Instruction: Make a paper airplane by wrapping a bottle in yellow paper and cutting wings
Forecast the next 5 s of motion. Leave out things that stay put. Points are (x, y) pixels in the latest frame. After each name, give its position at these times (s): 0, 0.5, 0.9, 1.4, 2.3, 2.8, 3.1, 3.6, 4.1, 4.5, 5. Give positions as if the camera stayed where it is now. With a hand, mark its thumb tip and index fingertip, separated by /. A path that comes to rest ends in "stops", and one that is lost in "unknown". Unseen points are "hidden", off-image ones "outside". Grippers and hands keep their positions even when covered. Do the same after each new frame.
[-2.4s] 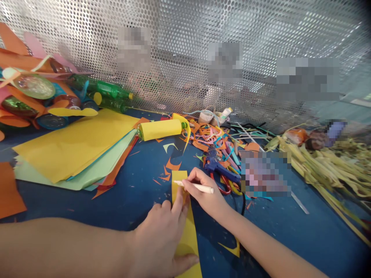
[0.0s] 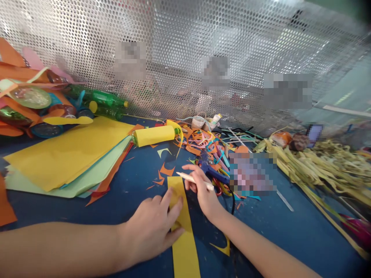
white marker pen: (195, 181) (190, 187) (189, 187) (190, 186) (196, 187) (199, 188) (202, 184) (200, 187) (193, 183) (194, 181) (204, 170)
left hand: (179, 226)/(179, 201) (180, 229)/(180, 205) (180, 228)/(180, 205) (180, 228)/(181, 204) (180, 228)/(180, 204) (179, 228)/(180, 205) (180, 221)/(182, 199) (168, 185)/(176, 177) (172, 185)/(176, 178) (174, 189)/(177, 188) (172, 183)/(176, 176)
right hand: (192, 172)/(184, 173) (179, 181)/(188, 186) (178, 183)/(187, 188) (179, 179)/(187, 185) (187, 180)/(194, 185) (190, 182)/(197, 188) (193, 175)/(196, 180) (194, 176)/(197, 188) (193, 172)/(190, 183) (195, 168)/(193, 180) (211, 159)/(204, 169)

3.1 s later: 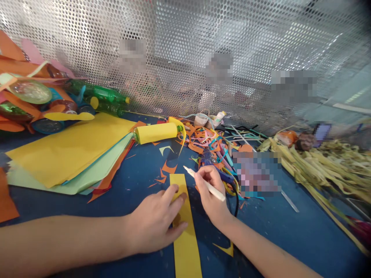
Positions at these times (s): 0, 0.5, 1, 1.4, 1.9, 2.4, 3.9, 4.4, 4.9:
yellow paper strip: (185, 220) (185, 220) (185, 220) (185, 220) (185, 220) (185, 220) (184, 232) (201, 188) (173, 163)
white marker pen: (205, 184) (203, 187) (196, 182) (197, 180) (208, 169) (216, 152) (218, 158) (218, 158) hidden
red and yellow scissors: (227, 185) (227, 185) (227, 185) (227, 185) (227, 185) (227, 185) (227, 185) (228, 184) (243, 182)
blue glue gun: (212, 162) (212, 162) (212, 162) (212, 162) (212, 162) (212, 162) (225, 149) (231, 151) (231, 151)
left hand: (182, 221)/(184, 198) (171, 184)/(179, 176) (174, 184)/(178, 177) (177, 188)/(179, 187) (175, 182)/(178, 174) (174, 213)/(196, 206) (172, 212)/(185, 211) (176, 178)/(176, 180) (176, 165)/(176, 163)
right hand: (197, 174)/(199, 179) (198, 175)/(201, 188) (197, 171)/(194, 183) (199, 166)/(196, 179) (216, 158)/(208, 168) (223, 156)/(217, 150) (226, 156)/(225, 152) (217, 175)/(225, 180) unknown

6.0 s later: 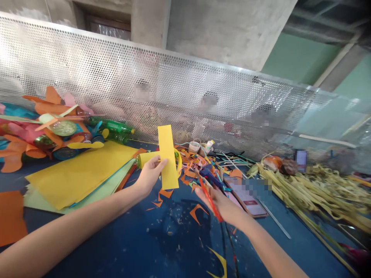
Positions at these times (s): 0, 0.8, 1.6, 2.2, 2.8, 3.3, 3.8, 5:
yellow paper strip: (168, 157) (180, 186) (174, 179) (180, 171) (188, 187) (192, 206) (180, 208) (176, 198)
red and yellow scissors: (208, 195) (203, 201) (220, 182) (211, 183) (213, 180) (220, 180) (204, 189) (199, 195)
left hand: (169, 159)/(170, 159) (184, 180)/(183, 181) (174, 180)/(172, 179) (180, 172)/(182, 175) (188, 186)/(190, 188) (195, 202)/(192, 205) (185, 175)/(187, 177) (180, 168)/(182, 173)
right hand: (197, 189)/(200, 200) (189, 203)/(195, 201) (213, 177)/(210, 184) (193, 191)/(198, 187) (196, 184)/(200, 185) (202, 181)/(202, 179) (201, 190)/(186, 195) (192, 201)/(190, 206)

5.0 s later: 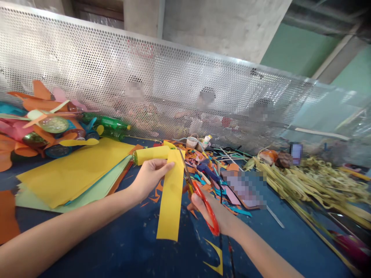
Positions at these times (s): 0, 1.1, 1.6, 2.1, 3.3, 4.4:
yellow paper strip: (172, 193) (181, 193) (179, 191) (162, 178) (158, 184) (160, 182)
left hand: (176, 164)/(178, 168) (177, 167)/(179, 173) (177, 166)/(179, 171) (171, 159)/(173, 161) (176, 165)/(174, 173) (194, 201)/(189, 209)
right hand: (189, 195)/(187, 200) (191, 189)/(194, 207) (190, 191)/(197, 205) (191, 189)/(200, 203) (194, 187)/(199, 204) (193, 186)/(198, 205)

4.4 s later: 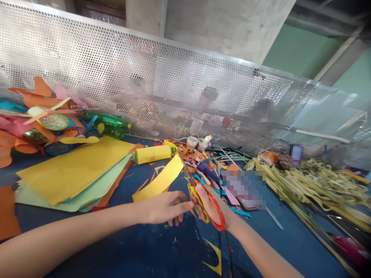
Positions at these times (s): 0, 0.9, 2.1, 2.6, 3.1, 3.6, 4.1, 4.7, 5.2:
yellow paper strip: (161, 181) (149, 163) (153, 161) (157, 156) (156, 152) (161, 153) (159, 145) (166, 150) (169, 153)
left hand: (194, 201)/(189, 208) (174, 165)/(178, 170) (174, 165)/(179, 171) (170, 161)/(173, 165) (169, 158)/(171, 162) (165, 154)/(167, 153) (165, 152)/(166, 149) (170, 158)/(171, 157) (171, 161)/(175, 159)
right hand: (193, 186)/(198, 205) (191, 195)/(182, 206) (193, 190)/(194, 207) unknown

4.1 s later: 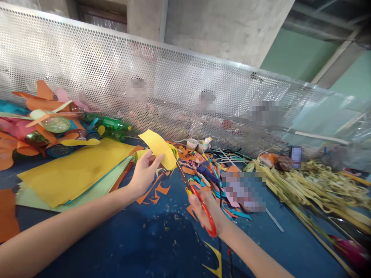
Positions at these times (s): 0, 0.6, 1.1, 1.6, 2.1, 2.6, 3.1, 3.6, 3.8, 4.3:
yellow paper strip: (159, 147) (166, 153) (169, 155) stops
left hand: (165, 154)/(166, 151) (169, 160)/(171, 159) (171, 163)/(174, 161) (172, 163)/(175, 161) (171, 163)/(175, 159) (168, 158)/(172, 155) (172, 165)/(174, 159) (173, 166)/(174, 161) (174, 168)/(175, 163) (175, 169)/(176, 164)
right hand: (188, 194)/(197, 210) (189, 197)/(187, 211) (189, 196)/(189, 211) (188, 195)/(193, 207) (189, 194)/(195, 206) (187, 196)/(196, 206) (189, 194)/(188, 209) (189, 195)/(189, 210) (189, 194)/(188, 208) (186, 194)/(192, 208)

